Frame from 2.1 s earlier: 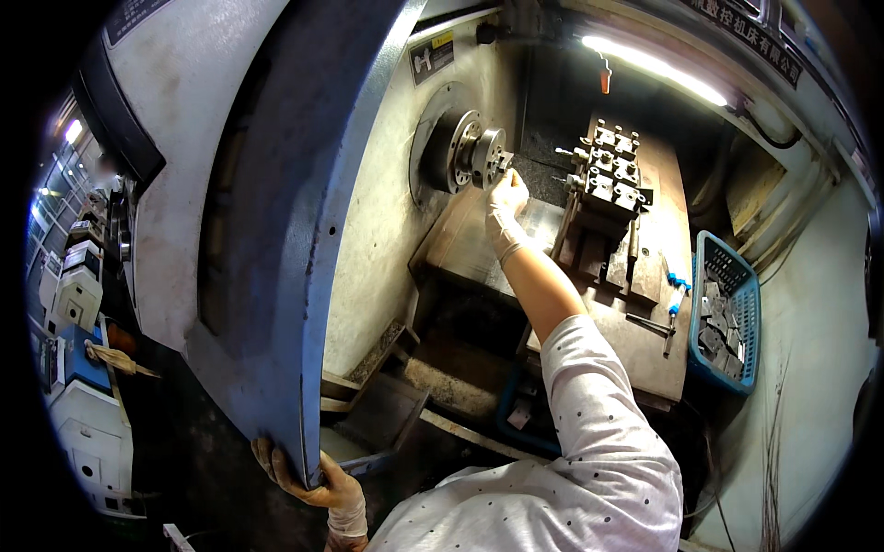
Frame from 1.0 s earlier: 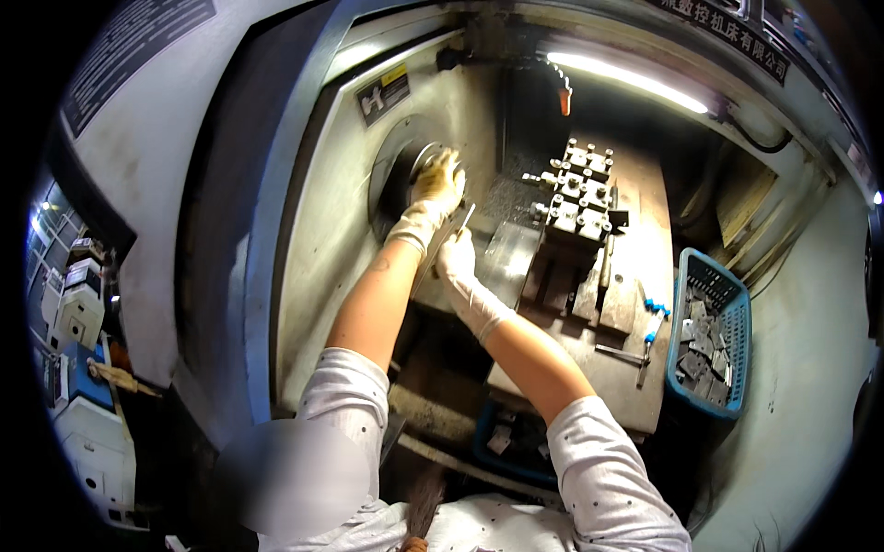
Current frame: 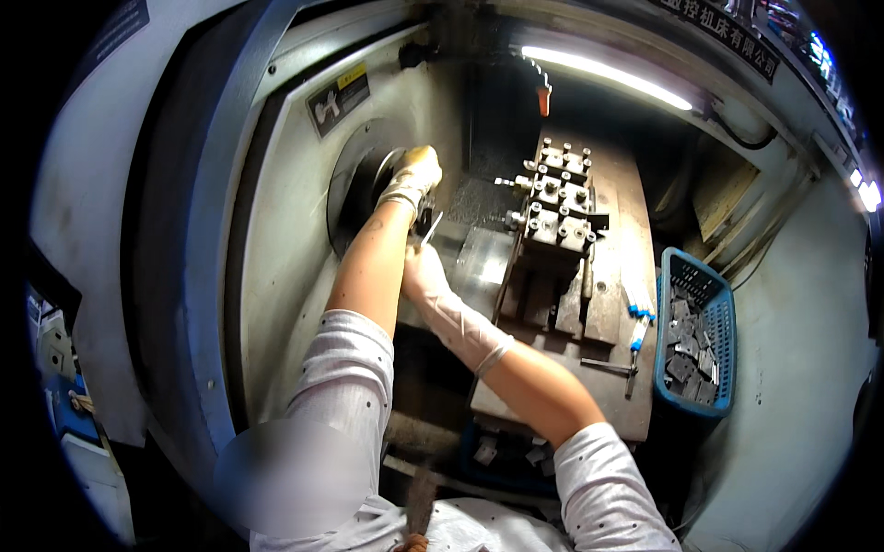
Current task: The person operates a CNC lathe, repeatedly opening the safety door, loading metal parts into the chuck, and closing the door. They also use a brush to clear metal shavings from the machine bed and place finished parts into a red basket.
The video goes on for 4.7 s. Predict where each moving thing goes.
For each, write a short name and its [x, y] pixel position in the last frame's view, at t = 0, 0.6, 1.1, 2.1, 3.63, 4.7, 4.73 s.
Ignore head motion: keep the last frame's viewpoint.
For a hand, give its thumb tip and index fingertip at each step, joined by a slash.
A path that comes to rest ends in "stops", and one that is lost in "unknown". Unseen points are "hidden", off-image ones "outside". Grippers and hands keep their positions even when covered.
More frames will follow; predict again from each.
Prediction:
L-shaped steel hex key: [431, 230] [447, 230] [440, 214] [455, 186] hidden hidden hidden
small flat metal plate: hidden hidden hidden [427, 214] [475, 277] hidden hidden
small flat metal plate: hidden hidden hidden hidden hidden [521, 476] [506, 491]
left hand: [434, 171]/[431, 171] [427, 174]/[423, 164] [417, 184]/[414, 168] [388, 244]/[382, 232] [441, 213]/[435, 212] [483, 503]/[492, 503] [487, 501]/[497, 500]
right hand: [402, 243]/[400, 251] [464, 211]/[460, 218] [439, 228]/[443, 227] [441, 206]/[436, 205] [478, 279]/[477, 262] [530, 482]/[524, 471] [528, 487]/[521, 477]

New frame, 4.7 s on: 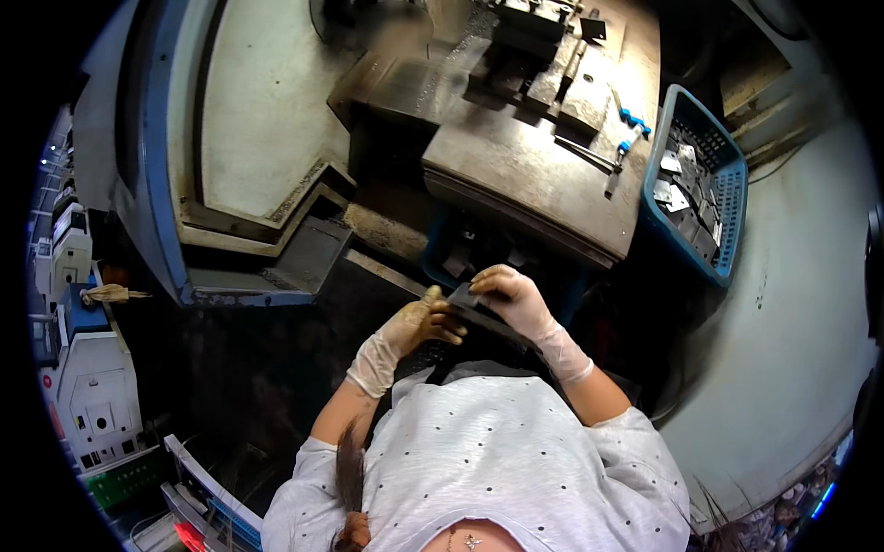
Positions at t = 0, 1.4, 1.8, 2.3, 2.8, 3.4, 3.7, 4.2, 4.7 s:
L-shaped steel hex key: hidden [429, 38] [429, 38] [415, 17] [431, 27] [451, 11] [438, 37] [433, 42] [447, 36]
small flat metal plate: [461, 294] [415, 4] [407, 9] [405, 8] [414, 7] [423, 7] [414, 5] [416, 0] outside
left hand: [436, 298]/[450, 304] [412, 15]/outside [407, 11]/outside [414, 13]/outside [420, 12]/outside [421, 11]/outside [417, 7]/outside outside outside
right hand: [488, 298]/[482, 283] [510, 283]/[513, 269] [424, 94]/[419, 84] [423, 21]/[411, 7] [420, 37]/[419, 33] [447, 20]/[446, 9] [428, 52]/[428, 56] [417, 64]/[419, 68] [435, 38]/[438, 50]

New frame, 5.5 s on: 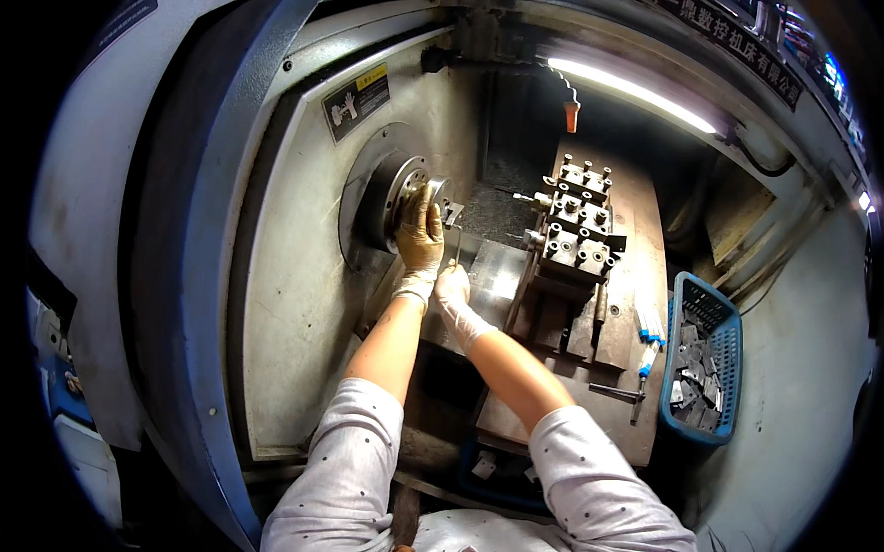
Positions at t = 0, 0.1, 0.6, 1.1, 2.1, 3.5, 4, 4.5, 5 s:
L-shaped steel hex key: [459, 246] [462, 247] [440, 257] [524, 357] hidden hidden hidden hidden hidden
round steel lathe chuck with clamp fixture: [427, 201] [429, 201] [416, 193] [410, 203] [402, 299] hidden hidden hidden hidden
left hand: [435, 203]/[431, 184] [440, 201]/[437, 182] [455, 169]/[445, 174] [447, 181]/[437, 170] [135, 348]/[76, 318] unknown
right hand: [450, 259]/[447, 270] [450, 262]/[443, 277] [435, 241]/[424, 255] [534, 363]/[536, 358] [480, 545]/[475, 538] unknown

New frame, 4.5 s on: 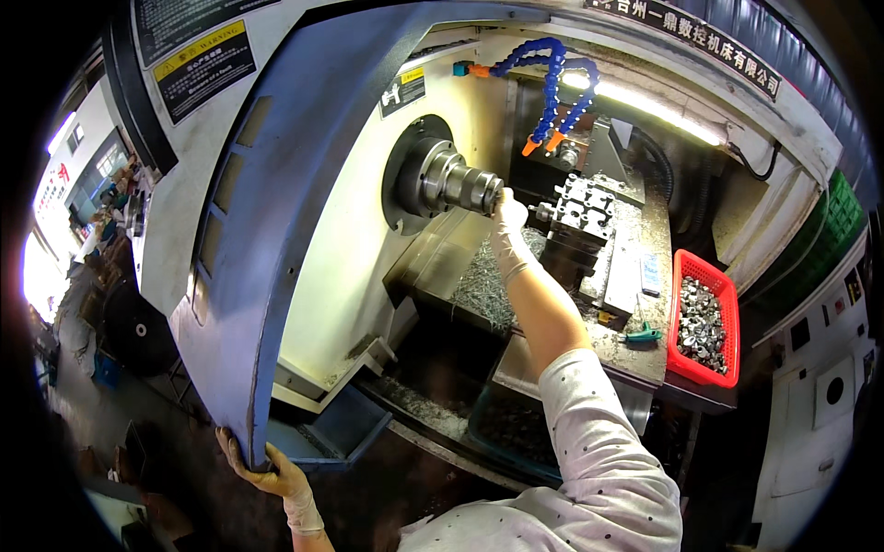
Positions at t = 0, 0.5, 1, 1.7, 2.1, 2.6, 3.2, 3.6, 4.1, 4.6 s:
small shiny machined metal fitting: [499, 197] [701, 288] hidden hidden hidden hidden hidden hidden hidden hidden
green air blow gun with hose: hidden hidden [633, 466] [526, 264] [502, 235] [491, 238] [533, 252] [638, 465] hidden hidden
left hand: [255, 447]/[225, 441] [245, 433]/[213, 430] [230, 413]/[200, 405] [260, 425]/[224, 415] [263, 430]/[232, 427] [261, 428]/[229, 426] [256, 424]/[222, 417] [239, 429]/[202, 420] [247, 425]/[208, 414] [254, 434]/[214, 428]
right hand: [504, 188]/[499, 199] [696, 288]/[690, 291] [636, 473]/[661, 465] [542, 258]/[517, 277] [514, 224]/[488, 237] [504, 226]/[480, 238] [554, 236]/[530, 246] [656, 454]/[655, 455] [561, 444]/[553, 439] [565, 433]/[562, 426]

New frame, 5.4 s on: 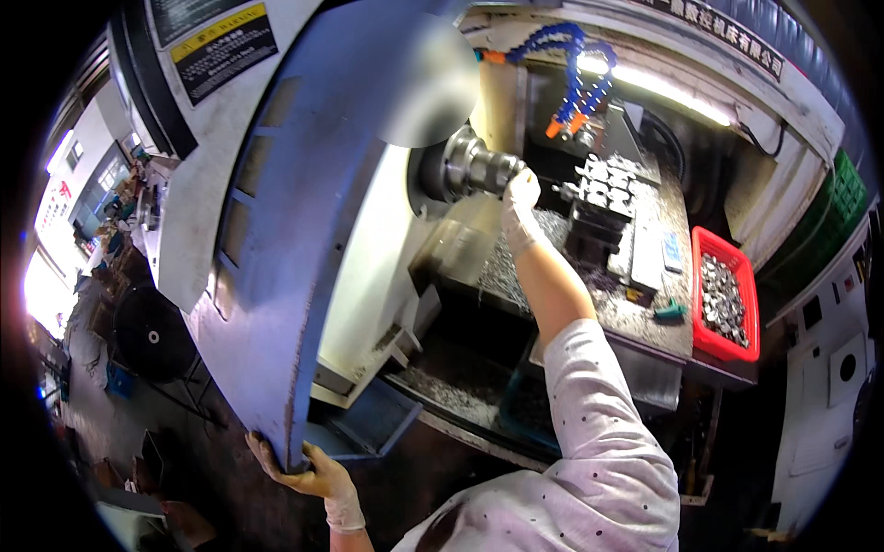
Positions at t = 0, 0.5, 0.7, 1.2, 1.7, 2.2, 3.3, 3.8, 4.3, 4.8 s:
left hand: [292, 446]/[257, 447] [207, 408]/[187, 393] [151, 269]/[140, 246] [148, 213]/[151, 180] [206, 227]/[162, 206] [607, 495]/[618, 482] unknown
right hand: [522, 164]/[521, 166] [510, 172]/[526, 184] [510, 170]/[532, 174] [514, 172]/[537, 172] [503, 211]/[512, 205] [661, 550]/[665, 543] unknown

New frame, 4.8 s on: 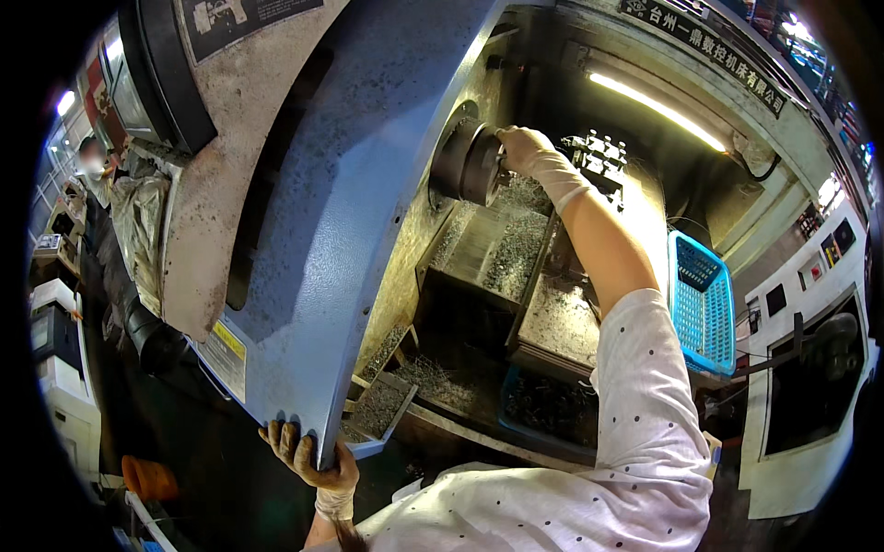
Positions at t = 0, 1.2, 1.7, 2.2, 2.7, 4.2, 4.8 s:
blue sliding lathe door with grid window: [345, 235] [331, 220] stops
small machined metal pin: hidden [495, 187] [502, 189] [682, 337] [692, 341] stops
small dark metal pin blank: hidden hidden hidden hidden hidden [468, 355] [502, 182]
left hand: [326, 444]/[307, 438] [315, 440]/[290, 433] [312, 438]/[284, 431] [301, 417]/[259, 418] [295, 420]/[248, 419] [307, 432]/[271, 430] [311, 439]/[279, 438]
right hand: [502, 155]/[502, 144] [492, 180]/[491, 186] [520, 184]/[510, 186] [701, 341]/[705, 336] [528, 399]/[536, 390] [475, 349]/[466, 346] [501, 180]/[498, 181]

